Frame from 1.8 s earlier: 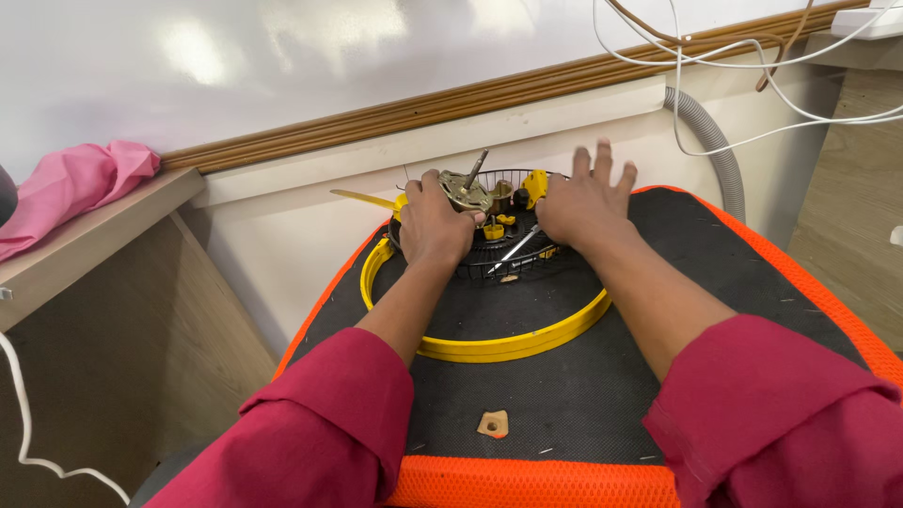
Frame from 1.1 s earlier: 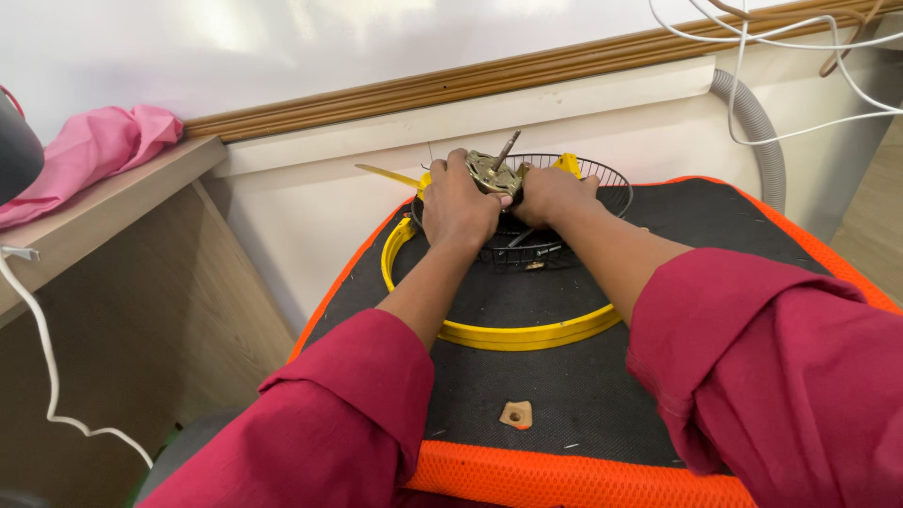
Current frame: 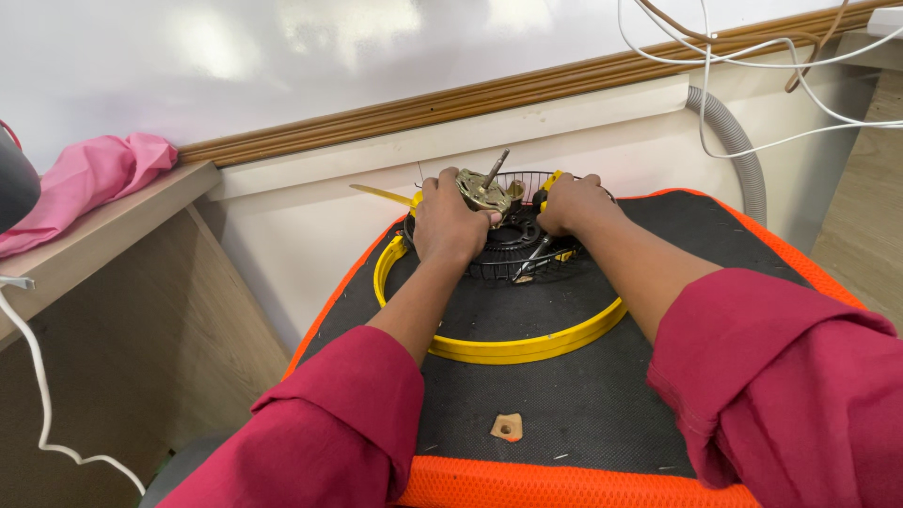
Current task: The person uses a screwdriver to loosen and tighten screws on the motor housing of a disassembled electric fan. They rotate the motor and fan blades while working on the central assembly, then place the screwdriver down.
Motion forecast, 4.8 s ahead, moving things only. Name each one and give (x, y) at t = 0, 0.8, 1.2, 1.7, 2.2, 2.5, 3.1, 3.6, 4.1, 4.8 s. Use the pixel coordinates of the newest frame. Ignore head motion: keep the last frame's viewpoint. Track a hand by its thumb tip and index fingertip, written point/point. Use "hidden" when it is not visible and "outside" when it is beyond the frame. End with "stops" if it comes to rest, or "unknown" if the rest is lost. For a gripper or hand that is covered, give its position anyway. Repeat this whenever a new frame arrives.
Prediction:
red and black screwdriver: (539, 250) (591, 139) (596, 142) (589, 145) (589, 148) (586, 150) (583, 167) stops
left hand: (499, 217)/(454, 173) (497, 195)/(488, 188) (502, 214)/(496, 186) (504, 208)/(496, 194) (499, 207)/(490, 195) (496, 211)/(489, 199) (494, 235)/(497, 183) (492, 231)/(478, 163) (497, 223)/(465, 170) (497, 225)/(467, 170)
right hand: (544, 222)/(574, 185) (612, 126)/(665, 91) (615, 130)/(669, 91) (604, 132)/(656, 94) (604, 139)/(658, 102) (598, 139)/(654, 99) (619, 139)/(649, 127) (618, 136)/(648, 126) (616, 142)/(650, 117) (618, 150)/(655, 125)

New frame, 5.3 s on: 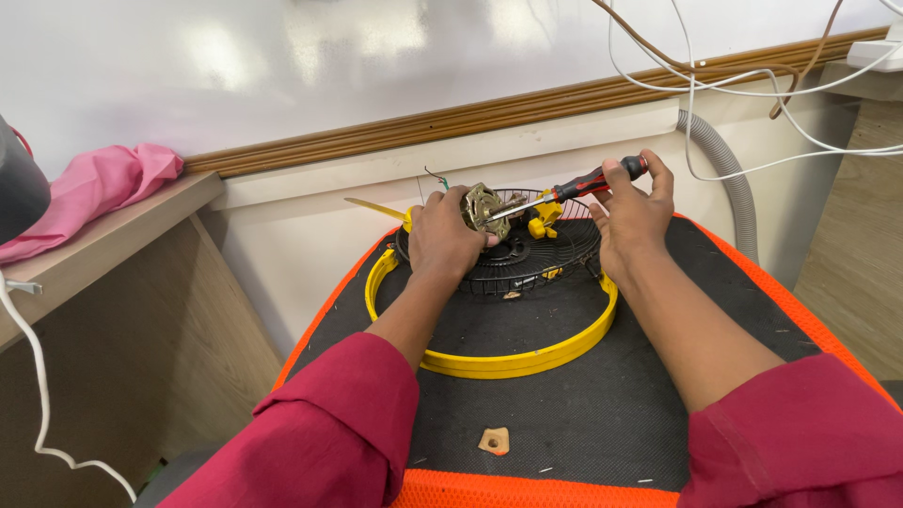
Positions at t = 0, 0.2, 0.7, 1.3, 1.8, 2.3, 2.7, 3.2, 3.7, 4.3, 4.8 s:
right hand: (609, 172)/(643, 156) (611, 177)/(644, 157) (618, 168)/(641, 152) (612, 168)/(638, 154) (605, 187)/(644, 175) (616, 188)/(641, 173) (611, 186)/(634, 173) (604, 181)/(636, 173) (610, 180)/(642, 169) (613, 184)/(642, 161) (611, 176)/(638, 150)

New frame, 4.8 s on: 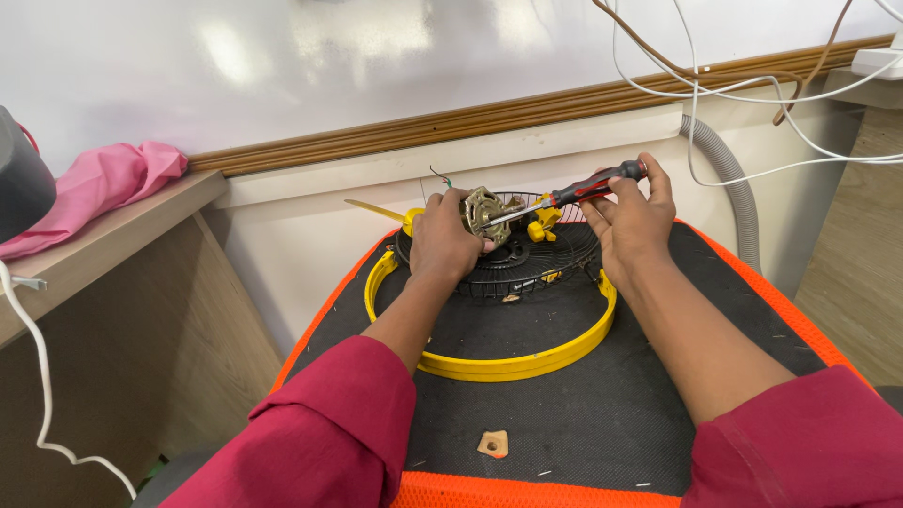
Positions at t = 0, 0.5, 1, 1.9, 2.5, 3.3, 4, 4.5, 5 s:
right hand: (616, 179)/(642, 153) (617, 173)/(641, 156) (619, 169)/(642, 158) (618, 184)/(647, 158) (616, 177)/(644, 155) (614, 188)/(632, 163) (601, 187)/(630, 170) (514, 255)/(519, 252) (491, 234)/(493, 236)

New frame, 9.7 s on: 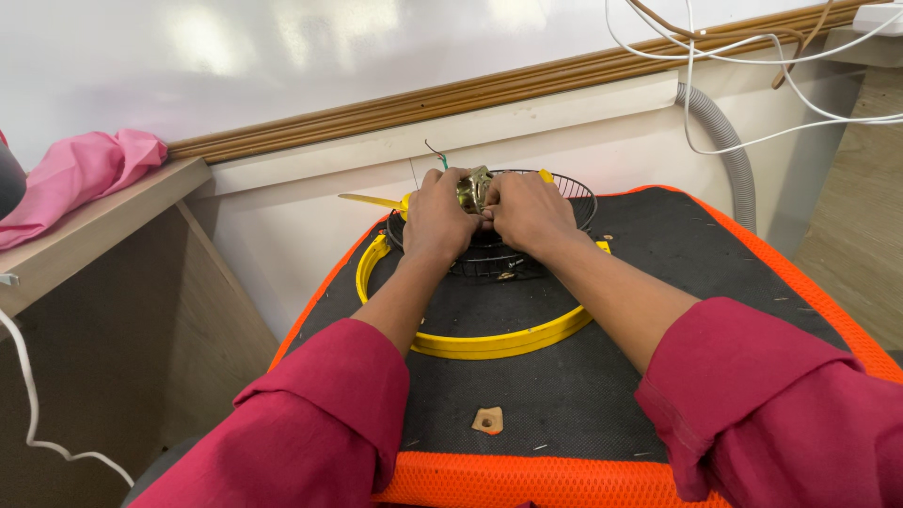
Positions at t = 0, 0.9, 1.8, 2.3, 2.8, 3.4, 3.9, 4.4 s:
small yellow plastic clip: hidden hidden hidden hidden (547, 252) (538, 218) (530, 191) (497, 182)
left hand: (489, 223)/(465, 172) (477, 221)/(467, 174) (488, 229)/(467, 177) (489, 228)/(467, 175) (527, 232)/(535, 212) (543, 257)/(545, 243) (516, 202)/(523, 191) (484, 181)/(489, 175)
right hand: (489, 215)/(494, 213) (490, 217)/(496, 212) (489, 206)/(491, 202) (524, 187)/(514, 185) (563, 178)/(550, 175) (569, 179)/(556, 175) (547, 187)/(540, 204) (508, 268)/(508, 256)

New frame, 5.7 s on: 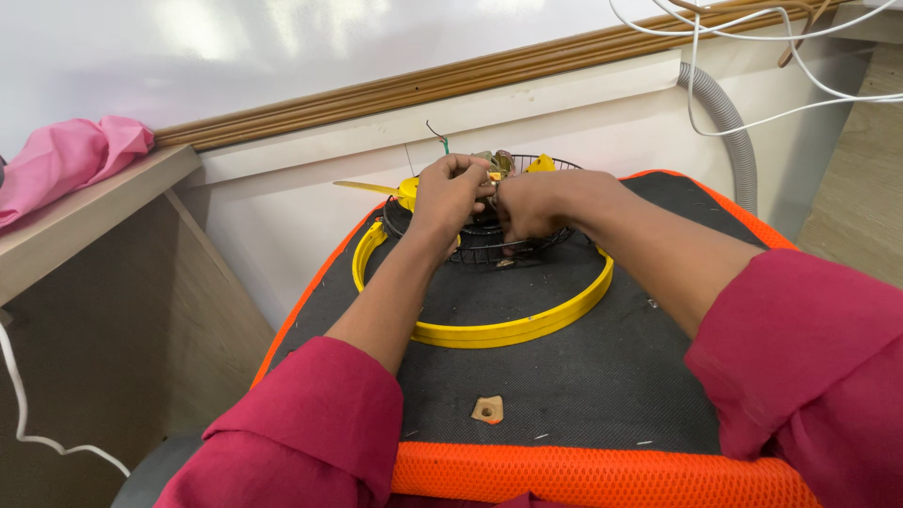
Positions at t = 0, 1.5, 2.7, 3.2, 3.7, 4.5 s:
yellow plastic fan guard ring: (485, 334) (485, 334) (481, 340) (479, 317) (487, 366) (289, 266)
small yellow plastic clip: (494, 176) (500, 178) (479, 227) (480, 219) (484, 209) (496, 182)
left hand: (481, 168)/(486, 165) (496, 182)/(489, 168) (389, 228)/(371, 231) (357, 184)/(371, 178) (407, 182)/(416, 180) (466, 205)/(465, 199)
right hand: (508, 251)/(511, 240) (535, 151)/(520, 158) (475, 217)/(490, 234) (476, 201)/(486, 221) (479, 194)/(486, 211) (507, 183)/(486, 174)

